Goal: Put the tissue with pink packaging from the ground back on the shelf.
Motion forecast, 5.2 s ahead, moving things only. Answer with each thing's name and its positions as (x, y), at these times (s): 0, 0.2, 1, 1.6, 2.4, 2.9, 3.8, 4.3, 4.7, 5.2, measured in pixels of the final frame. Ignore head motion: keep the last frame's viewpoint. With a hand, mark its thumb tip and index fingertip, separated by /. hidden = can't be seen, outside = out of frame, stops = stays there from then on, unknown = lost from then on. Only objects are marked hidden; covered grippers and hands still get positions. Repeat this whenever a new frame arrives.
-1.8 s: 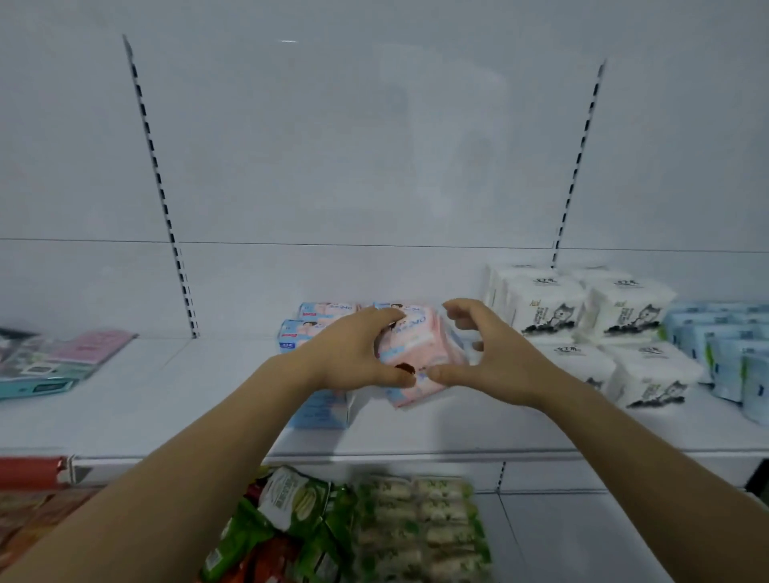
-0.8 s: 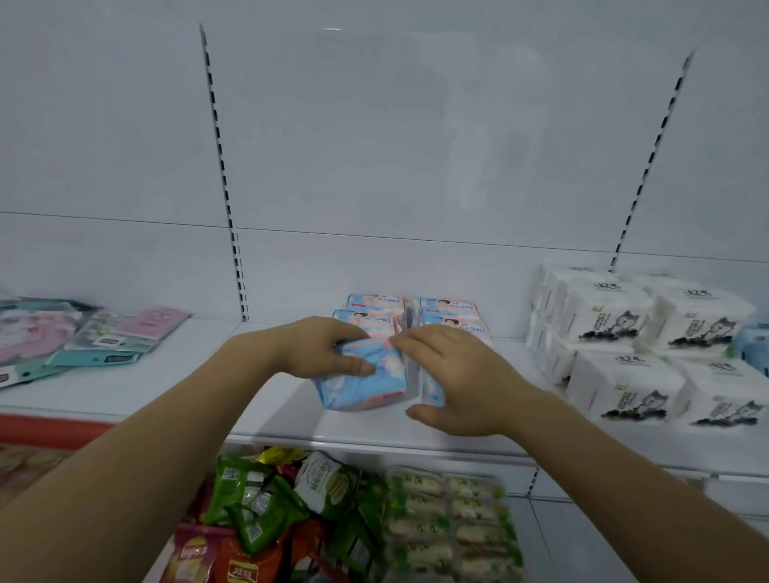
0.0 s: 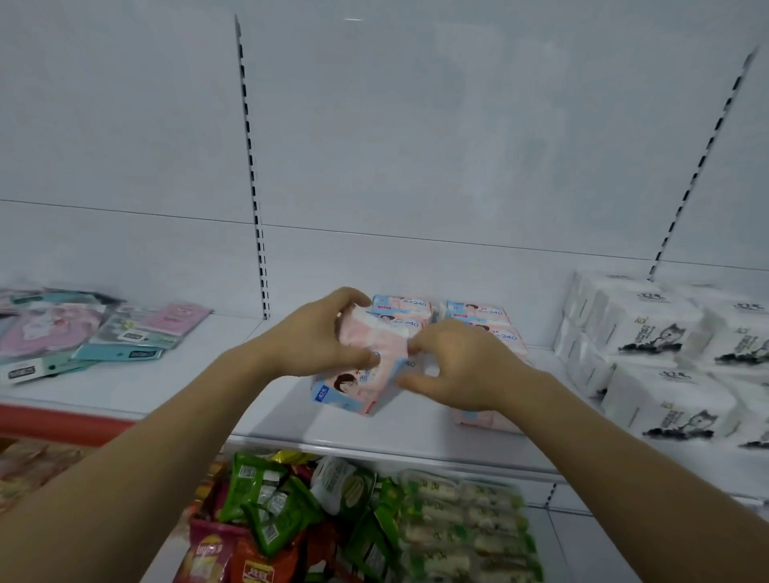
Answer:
pink and blue tissue pack: (487, 409) (487, 409) (487, 409) (487, 409) (488, 377) (476, 384) (452, 383) stops
pink and blue tissue pack: (361, 364) (384, 379) (384, 386) (400, 379) (405, 378) (407, 383) (391, 374) stops
left hand: (374, 358)/(373, 305) (405, 392)/(405, 317) (409, 341)/(394, 308) (374, 299)/(366, 298) (386, 276)/(407, 302) (421, 411)/(433, 326) (632, 297)/(582, 261) (633, 271)/(571, 288) (627, 283)/(633, 302) (730, 434)/(644, 339)
right hand: (396, 375)/(406, 355) (403, 378)/(398, 312) (448, 367)/(465, 324) (519, 308)/(493, 317) (504, 291)/(491, 303) (475, 417)/(455, 330) (712, 319)/(719, 277) outside/(742, 301) outside/(709, 304) (763, 442)/outside

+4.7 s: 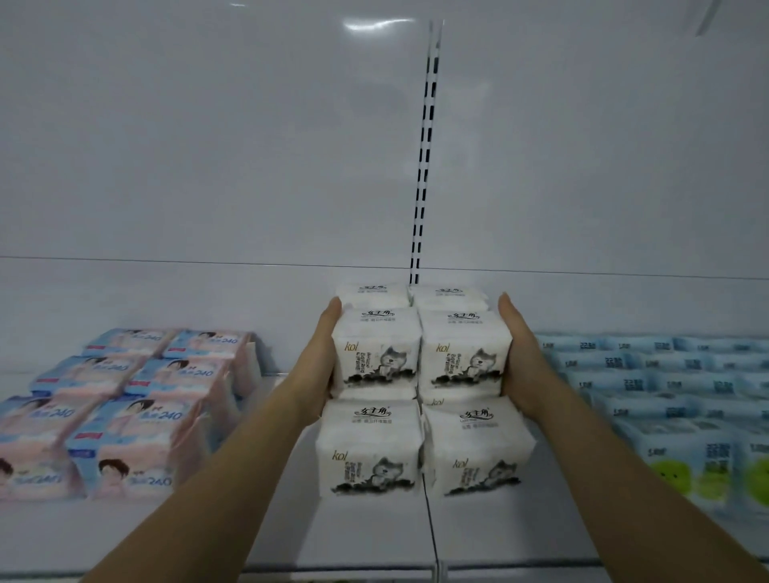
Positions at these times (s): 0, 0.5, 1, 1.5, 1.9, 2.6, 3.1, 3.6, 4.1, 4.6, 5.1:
blue pack with green smiley: (679, 463) (679, 463) (679, 463) (679, 463) (679, 463) (679, 463) (673, 468) (642, 439) (633, 431) (619, 438) (619, 438)
blue pack with green smiley: (757, 466) (757, 466) (757, 466) (757, 466) (757, 466) (757, 466) (757, 466) (757, 466) (757, 466) outside (726, 443)
left hand: (343, 301)/(375, 320) (394, 491)/(340, 370) (380, 427)/(313, 331) (406, 359)/(395, 299) (411, 475)/(416, 338) (599, 466)/(562, 360) (682, 490)/(651, 397) (628, 468)/(610, 389) (640, 438)/(611, 368) outside/(755, 403) (735, 459)/(713, 381)
right hand: (496, 293)/(453, 316) (441, 493)/(493, 359) (457, 417)/(511, 337) (442, 365)/(428, 296) (453, 484)/(436, 340) (630, 390)/(603, 337) (607, 362)/(580, 332) (593, 361)/(589, 372) (590, 346)/(563, 335) (691, 327)/(650, 342) (713, 368)/(677, 375)

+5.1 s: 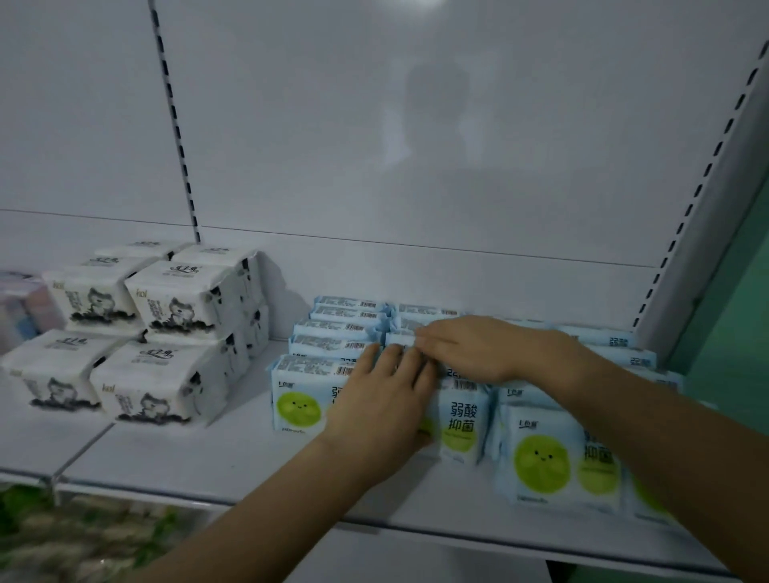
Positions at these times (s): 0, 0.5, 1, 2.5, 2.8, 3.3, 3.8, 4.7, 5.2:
blue pack with green smiley: (561, 457) (561, 457) (562, 456) (637, 419) (637, 419) (637, 419) (637, 419) (637, 419) (598, 431)
blue pack with green smiley: (661, 490) (661, 490) (661, 490) (650, 441) (654, 442) (648, 441) stops
left hand: (429, 432)/(431, 353) (447, 426)/(443, 349) (540, 470)/(539, 386) (645, 465)/(627, 398) (660, 453)/(648, 367) (652, 450)/(633, 362) (659, 454)/(631, 358) (654, 447)/(623, 358) (573, 454)/(559, 345)
right hand: (418, 337)/(415, 347) (499, 338)/(491, 320) (512, 334)/(503, 336) (629, 352)/(597, 351) (692, 332)/(628, 351) (666, 330)/(634, 353) (690, 347)/(639, 348) (701, 344)/(638, 343) (654, 482)/(629, 369)

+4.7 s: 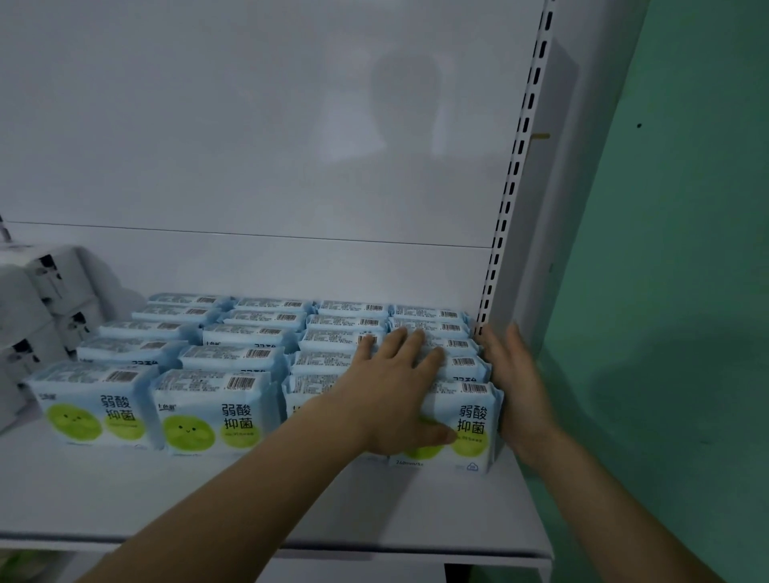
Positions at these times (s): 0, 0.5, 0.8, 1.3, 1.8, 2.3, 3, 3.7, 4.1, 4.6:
blue pack with green smiley: (96, 405) (96, 405) (96, 405) (96, 405) (113, 404) (65, 402) (100, 404) (90, 403) stops
blue pack with green smiley: (214, 411) (214, 411) (214, 411) (222, 411) (190, 404) (157, 412) (182, 409) (178, 410) (169, 405) (169, 405)
blue pack with green smiley: (312, 398) (336, 420) (333, 417) (310, 416) (314, 404) stops
blue pack with green smiley: (447, 424) (441, 422) (438, 416) (427, 412) stops
left hand: (454, 429)/(445, 341) (369, 443)/(376, 331) (359, 431)/(371, 333) (232, 421)/(253, 335) (132, 427)/(162, 322) (47, 275)/(103, 289) (92, 291)/(165, 315) (66, 324)/(114, 305) (120, 362)/(130, 292) (314, 411)/(319, 336)
right hand: (501, 321)/(450, 324) (439, 465)/(436, 352) (427, 443)/(436, 344) (239, 435)/(252, 338) (179, 420)/(199, 325) (59, 427)/(116, 307) (95, 433)/(125, 317) (144, 443)/(180, 318) (188, 453)/(222, 319) (347, 448)/(365, 332)

